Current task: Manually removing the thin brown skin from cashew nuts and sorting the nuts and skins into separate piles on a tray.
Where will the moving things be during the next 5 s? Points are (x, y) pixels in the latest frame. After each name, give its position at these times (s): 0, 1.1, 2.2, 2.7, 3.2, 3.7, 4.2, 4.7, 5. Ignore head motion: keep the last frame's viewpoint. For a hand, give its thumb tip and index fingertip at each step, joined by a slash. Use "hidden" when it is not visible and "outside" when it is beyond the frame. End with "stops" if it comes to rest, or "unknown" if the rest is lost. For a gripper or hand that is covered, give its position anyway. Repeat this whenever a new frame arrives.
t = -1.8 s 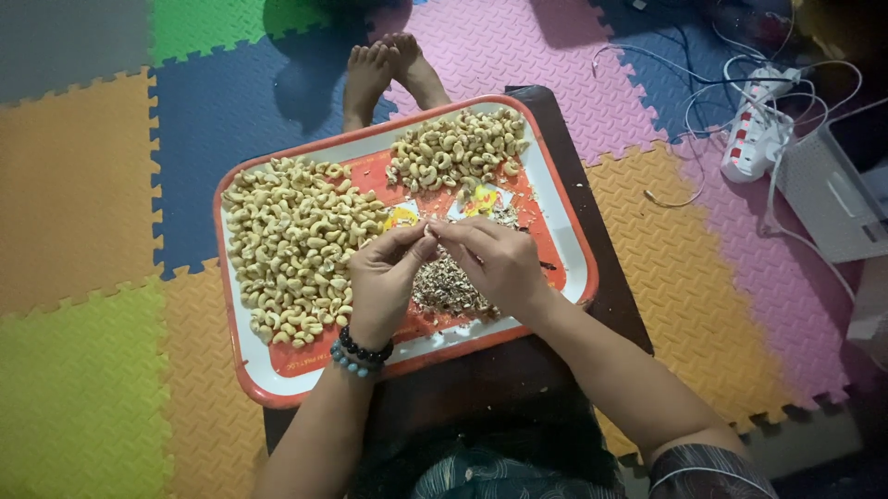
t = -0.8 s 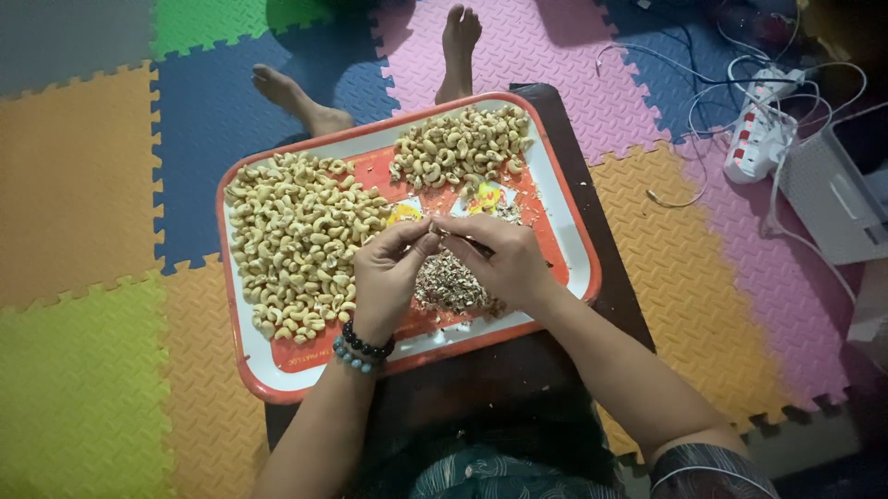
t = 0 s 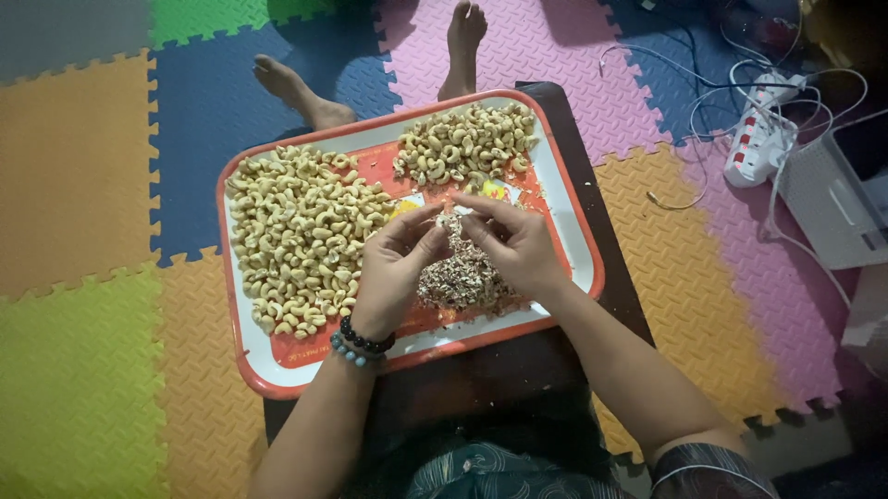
small dark peeling knife: (497, 229) (489, 238) (493, 231) (486, 246) (491, 242) (487, 244) (534, 182) (564, 227) (482, 216)
left hand: (444, 229)/(441, 206) (437, 229)/(436, 210) (442, 231)/(447, 217) (436, 229)/(444, 222) (437, 231)/(438, 218) (440, 237)/(445, 231) (383, 217)/(379, 191) (440, 232)/(435, 205) (416, 213)/(416, 193)
right hand: (467, 222)/(456, 199) (460, 232)/(449, 211) (459, 228)/(454, 208) (452, 229)/(441, 217) (452, 236)/(443, 219) (454, 234)/(446, 228) (503, 189)/(511, 143) (474, 207)/(451, 176) (450, 223)/(446, 174)

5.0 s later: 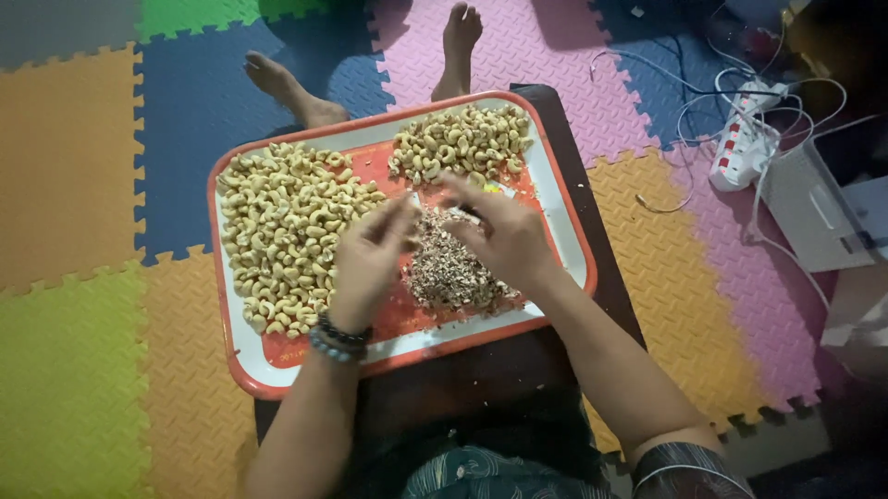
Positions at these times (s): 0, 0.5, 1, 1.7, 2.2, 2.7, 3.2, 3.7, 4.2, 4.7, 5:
small dark peeling knife: (475, 215) (492, 210) (480, 234) (545, 258) (547, 260) (550, 255) (479, 238) stops
cashew nut: hidden (467, 178) (439, 220) stops
left hand: (409, 212)/(409, 192) (391, 208)/(391, 189) (430, 218)/(430, 209) (430, 228)/(433, 216) (429, 224)/(434, 210) (427, 226)/(435, 215) (425, 224)/(437, 224) (416, 220)/(433, 216) (422, 221)/(435, 215) (429, 223)/(440, 215) (423, 218)/(438, 212)
right hand: (443, 222)/(440, 174) (474, 203)/(461, 173) (453, 228)/(437, 204) (450, 228)/(431, 210) (453, 229)/(434, 206) (453, 231)/(439, 216) (450, 229)/(442, 217) (451, 230)/(438, 207) (453, 227)/(443, 204) (455, 220)/(443, 209) (453, 229)/(441, 209)

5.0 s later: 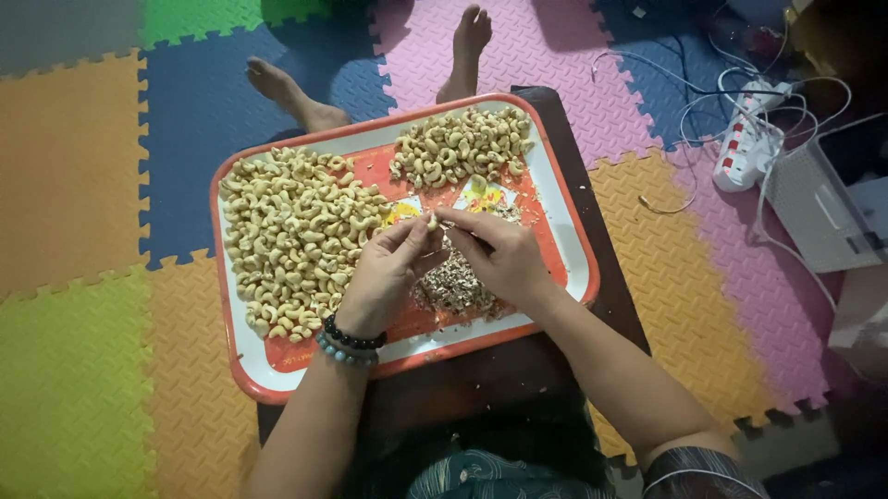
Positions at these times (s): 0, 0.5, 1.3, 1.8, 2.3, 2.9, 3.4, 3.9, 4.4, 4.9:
small dark peeling knife: (480, 241) (481, 240) (480, 242) (480, 243) (546, 265) (480, 247) (479, 244) (481, 241) (479, 245) (486, 238)
left hand: (422, 221)/(437, 214) (427, 227)/(436, 216) (433, 230)/(436, 214) (436, 229)/(436, 211) (440, 233)/(440, 218) (438, 233)/(433, 216) (443, 235)/(437, 217) (443, 236)/(441, 220) (437, 232)/(437, 215) (430, 229)/(434, 210)

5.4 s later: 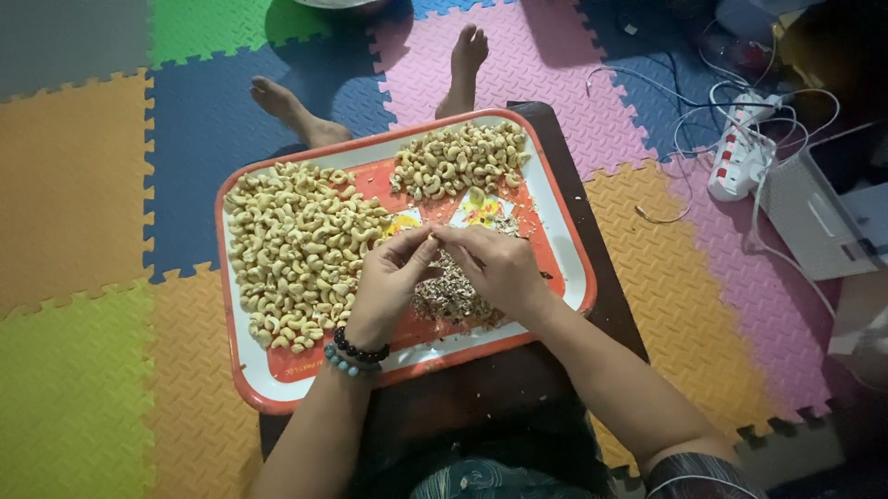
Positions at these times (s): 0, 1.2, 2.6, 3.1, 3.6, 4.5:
small dark peeling knife: (541, 274) (495, 197) (479, 248) (479, 255) (477, 252) (486, 242)
cashew nut: hidden (478, 189) (434, 228) (432, 230) (433, 234) (442, 232)
right hand: (447, 238)/(431, 227) (486, 203)/(474, 166) (448, 237)/(439, 219) (446, 239)/(439, 221) (451, 237)/(438, 223) (457, 229)/(448, 215)

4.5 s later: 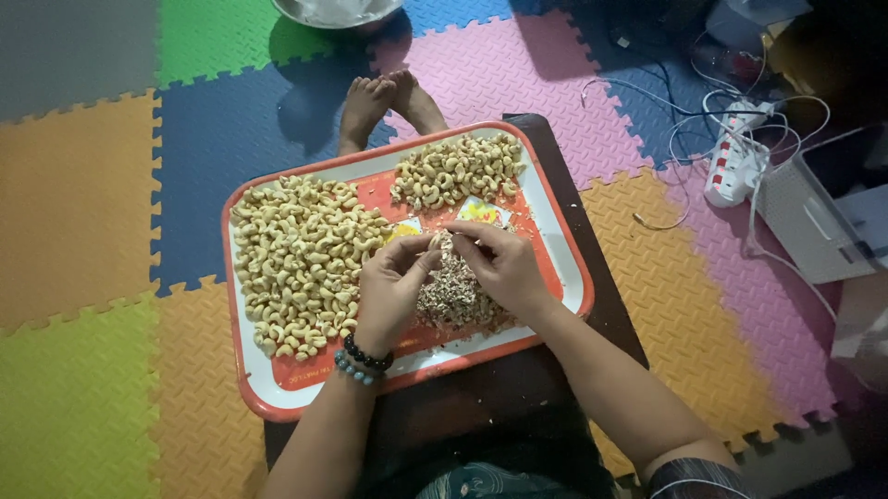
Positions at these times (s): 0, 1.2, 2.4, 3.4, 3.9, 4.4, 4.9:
small dark peeling knife: (484, 249) (476, 263) (478, 257) (537, 278) (472, 259) stops
left hand: (442, 251)/(436, 238) (436, 250)/(431, 236) (428, 242)/(432, 225) (435, 250)/(431, 234) (431, 241)/(427, 229) (419, 235)/(422, 220) (429, 247)/(433, 221)

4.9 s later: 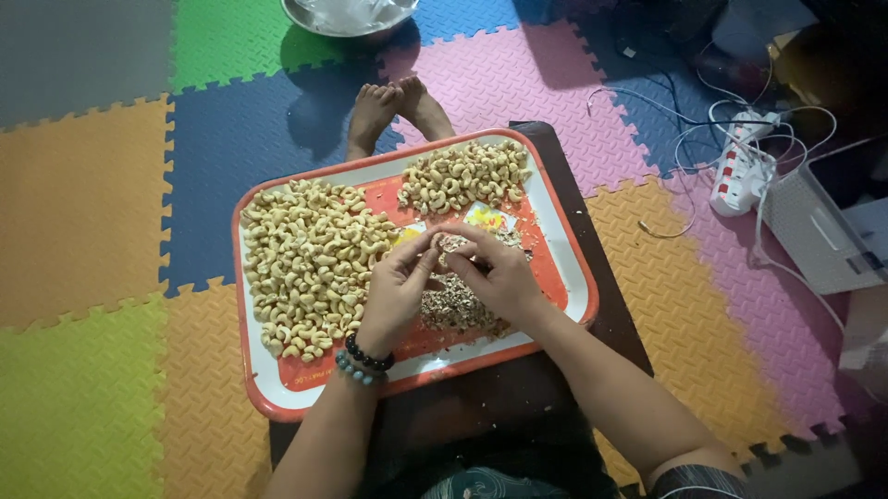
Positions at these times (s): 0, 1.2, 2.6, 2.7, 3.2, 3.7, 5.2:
small dark peeling knife: (480, 263) (479, 263) (545, 286) (542, 291) (546, 281) (548, 281) (539, 191)
left hand: (434, 250)/(438, 225) (436, 251)/(439, 232) (442, 251)/(441, 233) (441, 251)/(442, 232) (444, 251)/(441, 234) (445, 253)/(437, 234) (405, 238)/(407, 216)
right hand: (451, 255)/(444, 225) (450, 256)/(443, 230) (456, 251)/(439, 234) (454, 250)/(437, 233) (454, 248)/(439, 228) (454, 251)/(438, 233) (529, 192)/(530, 155)

